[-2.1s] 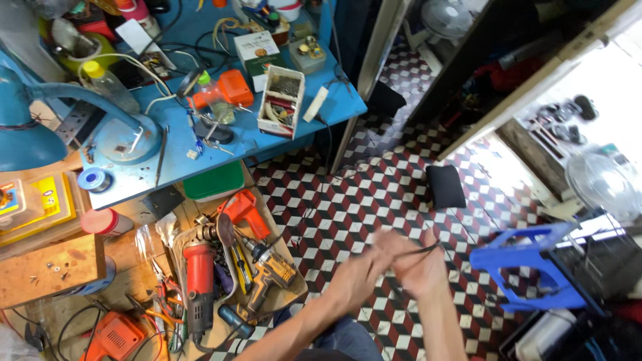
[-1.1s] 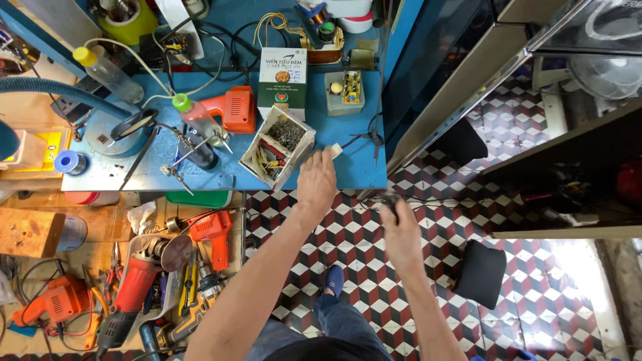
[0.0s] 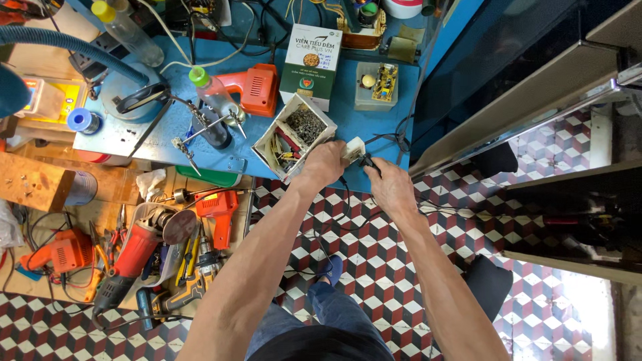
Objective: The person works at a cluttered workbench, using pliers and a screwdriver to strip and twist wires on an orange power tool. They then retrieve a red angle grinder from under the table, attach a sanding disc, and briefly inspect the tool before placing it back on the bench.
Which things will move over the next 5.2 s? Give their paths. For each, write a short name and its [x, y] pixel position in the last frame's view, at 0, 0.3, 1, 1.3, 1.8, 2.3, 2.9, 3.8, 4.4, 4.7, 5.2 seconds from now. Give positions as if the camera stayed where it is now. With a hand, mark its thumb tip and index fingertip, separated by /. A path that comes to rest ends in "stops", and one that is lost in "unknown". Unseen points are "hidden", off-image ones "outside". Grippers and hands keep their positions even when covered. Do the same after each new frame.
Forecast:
red angle grinder with sanding disc: [135, 256] [135, 256] [135, 256] [135, 256] [135, 256] [135, 256] [168, 248] [52, 324] [20, 300] [42, 288] [93, 308]
black power cord with plug: [369, 163] [368, 162] [368, 160] [368, 157] [365, 159] [394, 199] [267, 217] stops
left hand: [348, 162]/[341, 152] [347, 160]/[342, 152] [346, 158]/[341, 151] [349, 159]/[345, 154] [351, 162]/[351, 161] [291, 248]/[286, 232] [175, 267]/[156, 250] outside/[76, 317] outside/[25, 302] [2, 309]/[26, 291] [41, 321]/[54, 310]
right hand: [367, 168]/[370, 162] [365, 166]/[368, 162] [360, 164]/[365, 161] [361, 162]/[367, 162] [362, 162]/[370, 164] [382, 169]/[395, 157] [275, 309]/[286, 296] [47, 317]/[69, 291] [24, 294]/[66, 272] [64, 278]/[102, 265] [126, 290]/[163, 290]

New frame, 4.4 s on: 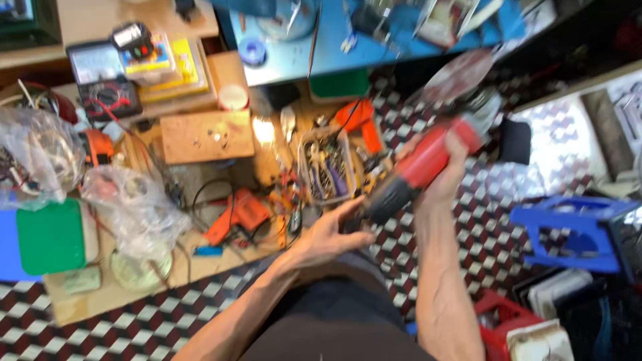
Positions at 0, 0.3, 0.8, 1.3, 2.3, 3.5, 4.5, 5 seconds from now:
red angle grinder with sanding disc: [429, 158] [437, 142] [429, 171] [404, 164] [323, 167] [321, 162] stops
orange-handled pliers: [283, 221] [283, 221] [283, 221] [283, 221] [283, 221] [289, 206] [281, 191] [271, 182]
small dark metal part: hidden hidden [225, 146] [225, 146] [225, 146] [225, 146] [224, 148] [240, 155]
left hand: [372, 239]/[370, 198] [366, 205]/[363, 190] [372, 218]/[370, 209] [363, 221]/[358, 218] [300, 208]/[292, 204] [285, 184]/[289, 190] [223, 151]/[219, 145] [230, 153]/[236, 150]
right hand: [452, 138]/[424, 138] [465, 119]/[450, 120] [448, 149]/[447, 153] [422, 145]/[421, 146] [320, 176]/[325, 175] [284, 204]/[285, 199] [264, 191]/[263, 199] [258, 183]/[263, 196]

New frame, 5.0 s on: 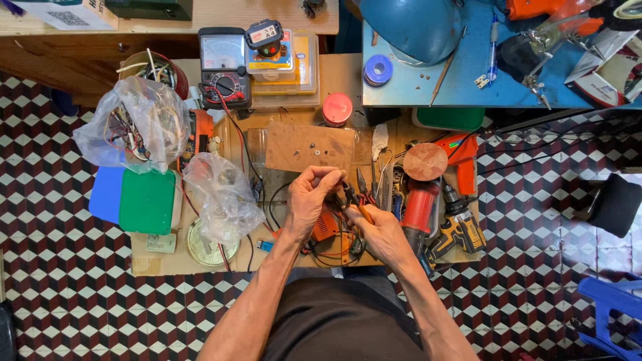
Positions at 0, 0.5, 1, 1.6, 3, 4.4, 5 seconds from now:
orange-handled pliers: [359, 208] [385, 229] [393, 229] [399, 239] [406, 249] [387, 214] [392, 202]
small dark metal part: [342, 178] [357, 180] [370, 200] [379, 216] [400, 236] hidden hidden
left hand: [334, 175]/[337, 171] [347, 183]/[345, 177] [358, 205]/[365, 193] [372, 222]/[379, 207] [390, 245]/[401, 230] [397, 221]/[408, 214] [411, 213]/[407, 204]
right hand: [350, 209]/[348, 219] [397, 224]/[384, 220] [380, 235]/[372, 230] [384, 249]/[377, 241] [388, 258]/[379, 250] [390, 225]/[419, 192] [386, 241]/[417, 208]

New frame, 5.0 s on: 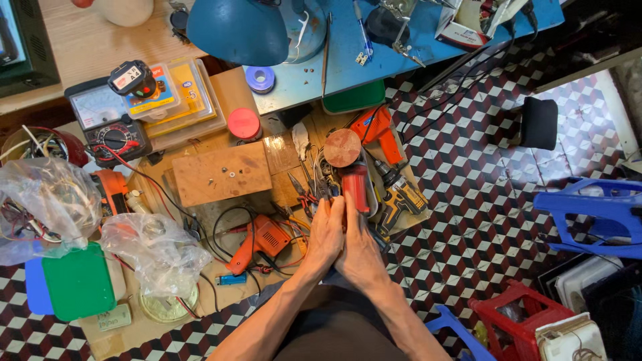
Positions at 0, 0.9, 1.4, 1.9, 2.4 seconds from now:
red angle grinder with sanding disc: [353, 188] [387, 207] [600, 284] [622, 280] [614, 281]
orange-handled pliers: [334, 199] [337, 246] [466, 267] [496, 286] [523, 344]
left hand: [348, 205]/[344, 197] [372, 258]/[355, 239] [495, 317]/[486, 271] [526, 312]/[502, 282] [534, 355]/[534, 340]
right hand: [333, 240]/[351, 198] [381, 198]/[384, 191] outside/[611, 250] outside/[639, 255] outside/[632, 265]

